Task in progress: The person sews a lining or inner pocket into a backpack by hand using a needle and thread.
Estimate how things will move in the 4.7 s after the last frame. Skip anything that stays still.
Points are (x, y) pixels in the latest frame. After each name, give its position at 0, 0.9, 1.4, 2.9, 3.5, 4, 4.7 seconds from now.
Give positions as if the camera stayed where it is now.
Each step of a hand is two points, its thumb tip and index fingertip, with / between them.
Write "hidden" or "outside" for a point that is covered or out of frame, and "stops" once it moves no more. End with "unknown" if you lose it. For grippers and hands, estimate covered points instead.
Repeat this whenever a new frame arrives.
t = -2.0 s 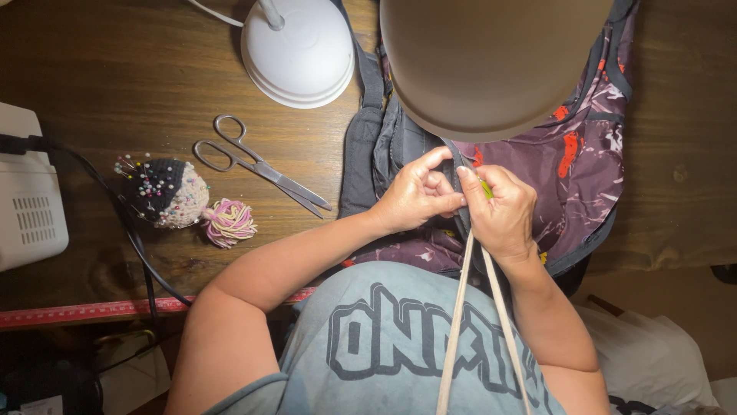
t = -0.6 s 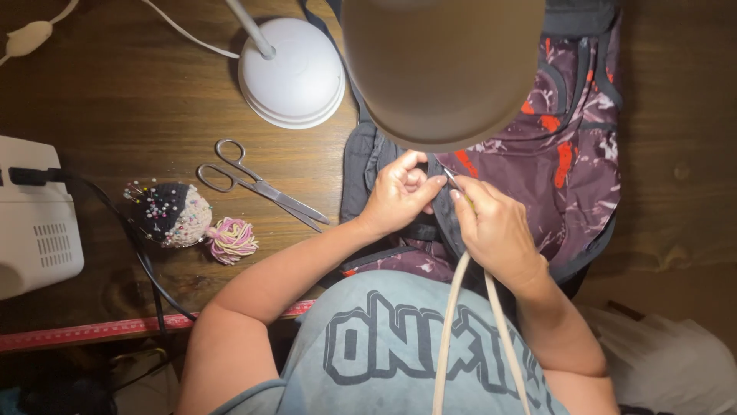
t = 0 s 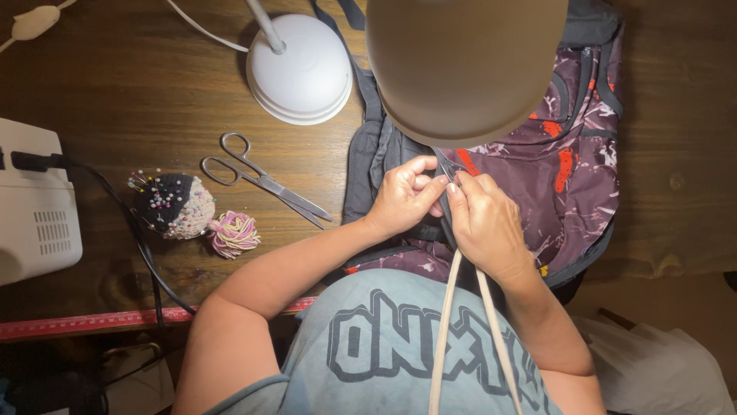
yellow-green thread snips: (454, 183) (459, 180) (463, 187) (459, 172) (452, 169) stops
left hand: (443, 181)/(443, 170) (439, 185)/(442, 174) (443, 185)/(441, 164) (441, 181)/(439, 152) (422, 160)/(427, 159) (424, 160)/(424, 147) (425, 154)/(426, 147)
right hand: (453, 189)/(456, 178) (444, 173)/(456, 173) (444, 184)/(456, 179) (444, 168)/(461, 162) (437, 167)/(452, 176) (436, 165)/(444, 161) (428, 167)/(439, 158)

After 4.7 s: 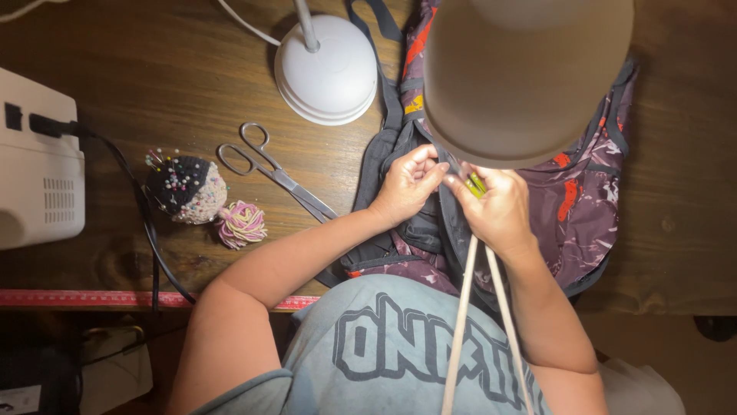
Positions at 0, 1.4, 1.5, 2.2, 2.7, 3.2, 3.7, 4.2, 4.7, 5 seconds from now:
purple patterned backpack: (536, 179) (542, 178) (544, 177) (546, 176) (547, 176) (549, 178) (551, 177) stops
yellow-green thread snips: (473, 183) (494, 186) (496, 186) (498, 186) (500, 187) (504, 188) (505, 186) (506, 187) (502, 186) hidden
left hand: (443, 166)/(445, 159) (456, 182)/(447, 184) (456, 182)/(447, 184) (456, 180)/(448, 179) (457, 178)/(448, 176) (456, 177)/(448, 173) stops
right hand: (449, 179)/(461, 172) (480, 173)/(479, 169) (477, 166)/(480, 159) (473, 153)/(473, 153) (464, 137)/(465, 139) (466, 136)/(467, 140) (467, 140)/(468, 146) (470, 138)/(472, 146) (465, 139)/(466, 149) (476, 142)/(476, 153)

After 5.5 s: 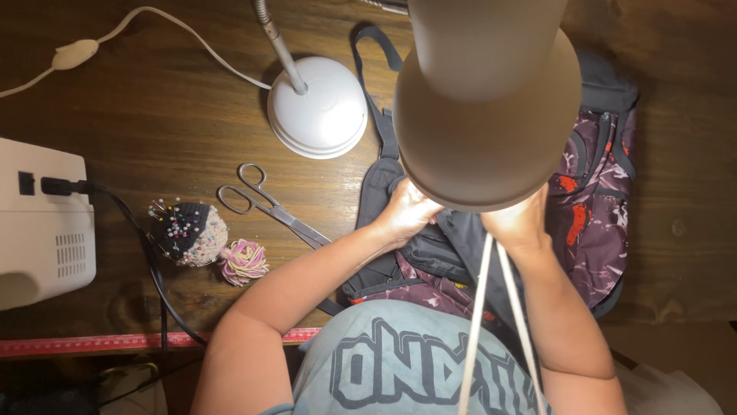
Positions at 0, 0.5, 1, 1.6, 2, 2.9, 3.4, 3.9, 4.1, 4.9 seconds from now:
purple patterned backpack: (553, 202) (545, 206) (541, 214) (543, 210) (544, 210) (549, 213) (552, 219) stops
left hand: (454, 197)/(449, 198) (455, 195)/(453, 193) (447, 189)/(446, 186) (446, 184)/(444, 177) (448, 182)/(447, 174) (447, 183)/(448, 177) (448, 183)/(444, 176) (451, 179)/(448, 173) (451, 180)/(449, 174) (453, 183)/(449, 184)
right hand: (456, 177)/(458, 190) (453, 176)/(454, 192) (448, 190)/(448, 181) (457, 190)/(458, 212) (455, 183)/(456, 203) (510, 230)/(510, 239) (502, 230)/(503, 236) (502, 232)/(503, 236) (502, 233)/(503, 235) (500, 243)/(502, 241)

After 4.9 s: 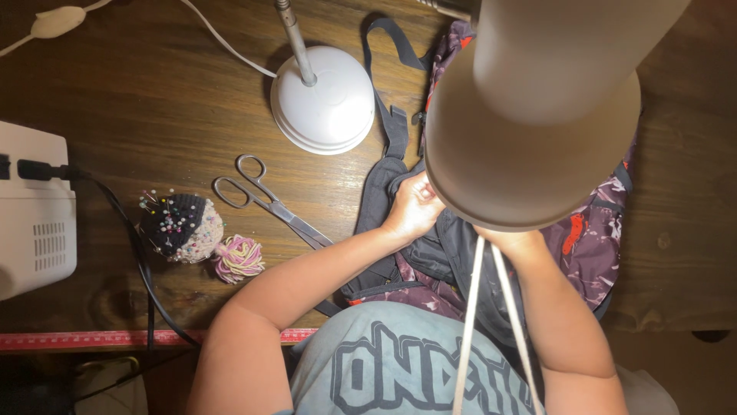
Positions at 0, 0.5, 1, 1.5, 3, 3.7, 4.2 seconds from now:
purple patterned backpack: (555, 234) (568, 235) (581, 234) (566, 236) (538, 226) (566, 233) (558, 236)
yellow-green thread snips: hidden hidden hidden hidden (570, 274) (523, 262) (516, 269)
left hand: (457, 190)/(454, 191) (450, 194)/(445, 199) (457, 195)/(454, 197) (458, 193)/(457, 196) (470, 193)/(464, 193) (500, 252)/(492, 245) (497, 259)/(494, 254)
right hand: (499, 253)/(501, 250) (500, 262)/(503, 257) (497, 269)/(500, 261) (470, 226)/(475, 215) (557, 274)/(571, 264) (488, 251)/(507, 244) (481, 259)/(501, 256)

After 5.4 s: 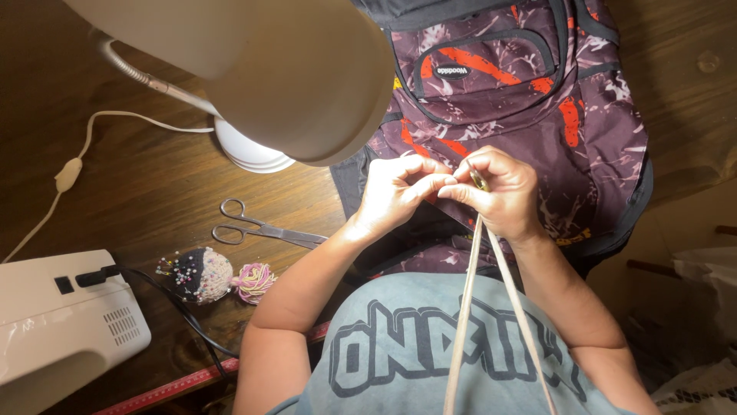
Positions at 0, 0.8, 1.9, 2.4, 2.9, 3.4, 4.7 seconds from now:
purple patterned backpack: (495, 129) (496, 128) (495, 129) (479, 141) (462, 140) (474, 130) (475, 122)
yellow-green thread snips: (478, 180) (486, 179) (489, 176) (519, 255) (589, 242) (651, 173) hidden
left hand: (449, 176)/(448, 173) (450, 179)/(451, 176) (449, 178)/(445, 178) (452, 215)/(459, 209) (410, 151)/(408, 170) (435, 139)/(419, 160) (406, 108)/(414, 101)
right hand: (441, 187)/(460, 174) (445, 188)/(463, 180) (441, 185)/(464, 180) (495, 252)/(499, 245) (574, 217)/(588, 212) (623, 153)/(636, 161) (479, 227)/(478, 207)

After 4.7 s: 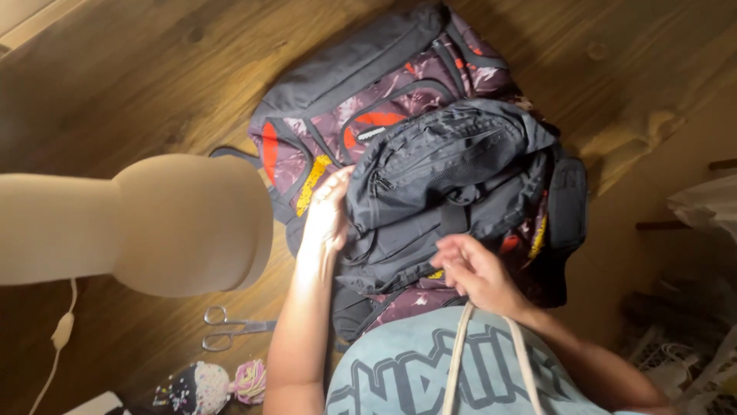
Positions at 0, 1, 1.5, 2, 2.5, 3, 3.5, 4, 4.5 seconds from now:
yellow-green thread snips: hidden (467, 237) (486, 272) (461, 245) (463, 248) (464, 247) (461, 241) (488, 226) (473, 210)
left hand: (349, 174)/(355, 165) (416, 201)/(416, 220) (432, 205)/(439, 213) (445, 188)/(454, 194) (446, 193)/(453, 199) (448, 195)/(456, 199) (447, 196)/(455, 203) (426, 204)/(438, 210) (427, 201)/(427, 205)
right hand: (447, 263)/(440, 243) (435, 210)/(434, 214) (479, 268)/(460, 286) (475, 221)/(445, 248) (476, 222)/(450, 244) (477, 221)/(452, 244) (471, 216)/(452, 240) (466, 224)/(465, 231) (454, 204)/(451, 214)

